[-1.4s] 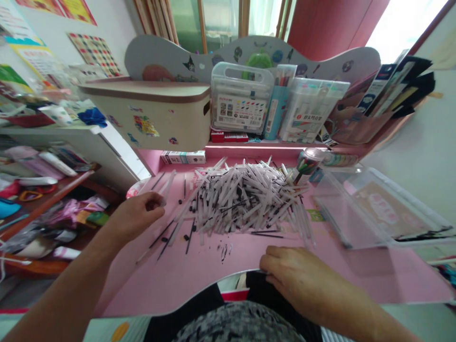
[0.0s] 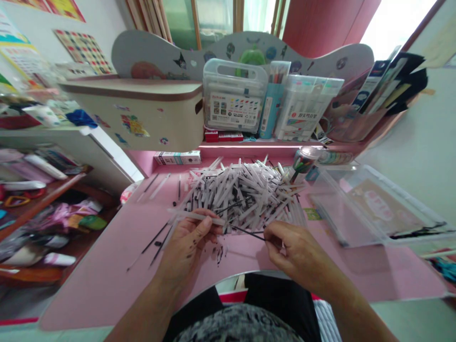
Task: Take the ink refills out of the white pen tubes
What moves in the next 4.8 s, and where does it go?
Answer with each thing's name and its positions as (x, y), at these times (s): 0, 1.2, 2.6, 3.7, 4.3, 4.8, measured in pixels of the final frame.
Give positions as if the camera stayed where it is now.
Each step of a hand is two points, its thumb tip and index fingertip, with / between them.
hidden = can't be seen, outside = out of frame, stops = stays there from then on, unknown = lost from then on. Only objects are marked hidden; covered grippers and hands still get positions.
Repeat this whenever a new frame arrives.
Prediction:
white pen tube: (199, 218) (195, 222) (203, 226) (199, 227) stops
left hand: (216, 217)/(214, 217) (194, 225)/(196, 219) (222, 233)/(221, 226) (220, 234)/(220, 228) (222, 237)/(221, 230) (219, 238)/(219, 231)
right hand: (273, 244)/(269, 250) (268, 226)/(268, 226) (237, 240)/(234, 235) (235, 235)/(232, 238) (235, 234)/(234, 244) (234, 237)/(233, 250)

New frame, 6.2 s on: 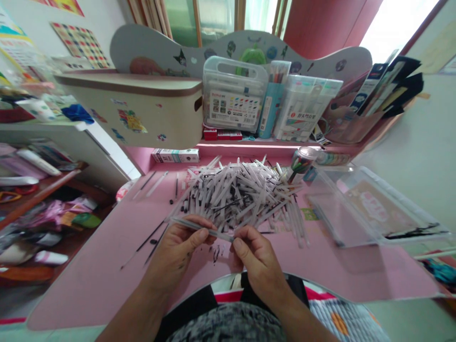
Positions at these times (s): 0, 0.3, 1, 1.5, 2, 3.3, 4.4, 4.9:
white pen tube: (202, 228) (192, 222) (193, 222) (199, 223) (203, 224) (220, 259) (231, 250) hidden
small black pen end plug: (232, 239) (221, 233) (221, 231) (231, 229) hidden hidden hidden hidden
translucent pen cap: hidden hidden hidden (255, 230) (238, 228) (248, 228) (240, 240) hidden
left hand: (211, 231)/(209, 226) (195, 218)/(196, 217) (194, 218)/(194, 216) (205, 223)/(201, 218) (204, 221)/(201, 219) (228, 259)/(240, 255) (234, 263)/(248, 251) (171, 233)/(179, 223)
right hand: (232, 238)/(233, 248) (271, 222)/(268, 221) (278, 219)/(272, 219) (264, 227)/(266, 226) (241, 229)/(245, 228) (251, 224)/(250, 221) (246, 233)/(241, 237) unknown

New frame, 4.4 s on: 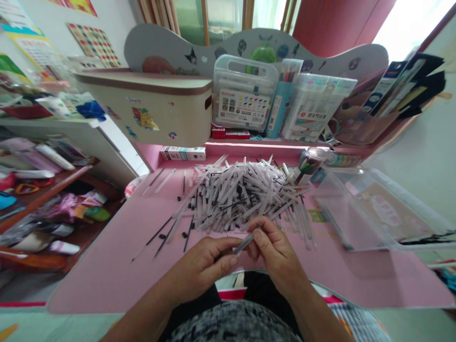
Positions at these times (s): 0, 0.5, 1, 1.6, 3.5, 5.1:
white pen tube: (239, 248) hidden hidden (365, 199) hidden hidden
white pen tube: hidden hidden hidden hidden (150, 238) (145, 211)
left hand: (242, 261)/(255, 249) (181, 229)/(187, 219) (175, 220)/(176, 215) (170, 219)/(169, 214) (151, 223)/(153, 222) (140, 232)/(138, 236)

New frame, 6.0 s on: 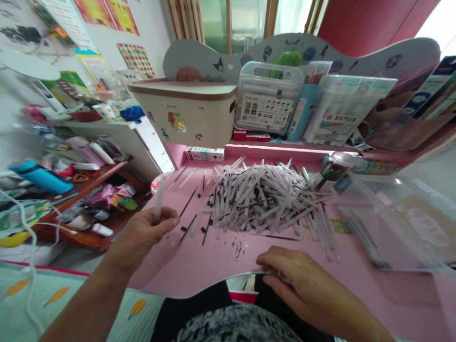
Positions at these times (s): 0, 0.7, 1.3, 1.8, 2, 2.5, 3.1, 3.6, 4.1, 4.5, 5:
white pen tube: (160, 199) (197, 203) (208, 217) (215, 224) (219, 233) (212, 214) (207, 218) (207, 220) (207, 221) (209, 222) (211, 218)
black ink refill: (187, 204) (255, 228) (252, 249) (255, 254) (256, 257) hidden hidden hidden hidden hidden hidden
left hand: (181, 220)/(176, 221) (215, 218)/(219, 228) (212, 216)/(216, 213) (227, 227)/(225, 229) (231, 238)/(232, 239) (210, 209)/(211, 211) (207, 214)/(209, 217) (207, 216)/(208, 219) (207, 216)/(209, 219) (207, 217)/(209, 220) (212, 217)/(216, 218)
right hand: (267, 275)/(255, 271) (249, 229)/(249, 236) (252, 255)/(249, 244) (256, 251)/(254, 244) (256, 243)/(255, 242) (278, 229)/(270, 228) (272, 230)/(270, 233) (272, 231)/(268, 234) (268, 231)/(263, 228) (269, 229)/(268, 232) (268, 230)/(263, 232)

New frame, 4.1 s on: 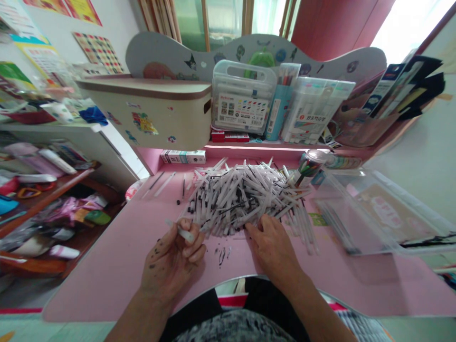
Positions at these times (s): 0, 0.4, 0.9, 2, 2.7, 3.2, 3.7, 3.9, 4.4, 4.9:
white pen tube: (182, 232) (185, 233) (188, 228) (193, 233) (194, 235) (195, 237) (195, 238) (195, 237) (196, 237) (173, 224)
small black pen end plug: hidden hidden (247, 232) (228, 232) (230, 233) (230, 237) (230, 239) (231, 238) (230, 242) (195, 239)
left hand: (182, 227)/(185, 230) (183, 228)/(185, 231) (188, 227)/(194, 227) (209, 233)/(212, 228) (211, 237)/(214, 232) (212, 240)/(215, 235) (213, 241)/(216, 234) (213, 241)/(217, 234) (213, 241)/(215, 235) (177, 218)/(183, 226)
right hand: (252, 233)/(247, 230) (253, 230)/(252, 233) (250, 233)/(246, 235) (231, 234)/(225, 231) (231, 240)/(229, 234) (234, 239)/(231, 242) (235, 237)/(232, 247) (235, 241)/(232, 244) (233, 239)/(232, 249) (275, 218)/(276, 211)

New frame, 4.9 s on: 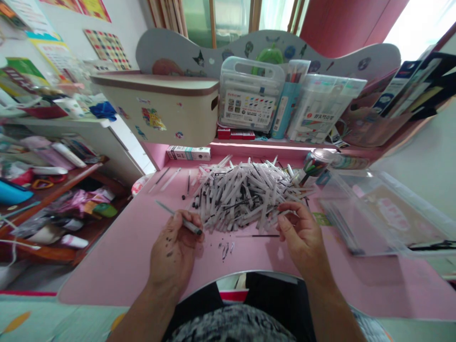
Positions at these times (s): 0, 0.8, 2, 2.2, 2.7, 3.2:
white pen tube: (179, 218) (185, 217) (223, 243) (223, 244) (231, 246) (240, 248)
small black pen end plug: (199, 233) (197, 241) (200, 282) (200, 283) hidden hidden
translucent pen cap: hidden hidden hidden hidden (280, 228) (263, 229)
left hand: (183, 212)/(189, 220) (189, 215)/(193, 208) (226, 247)/(233, 235) (226, 247)/(232, 236) (233, 256)/(235, 241) (235, 261)/(245, 249)
right hand: (279, 215)/(280, 209) (277, 224)/(272, 225) (275, 227)/(268, 226) (274, 226)/(271, 229) (279, 232)/(276, 233) (267, 229)/(263, 227)

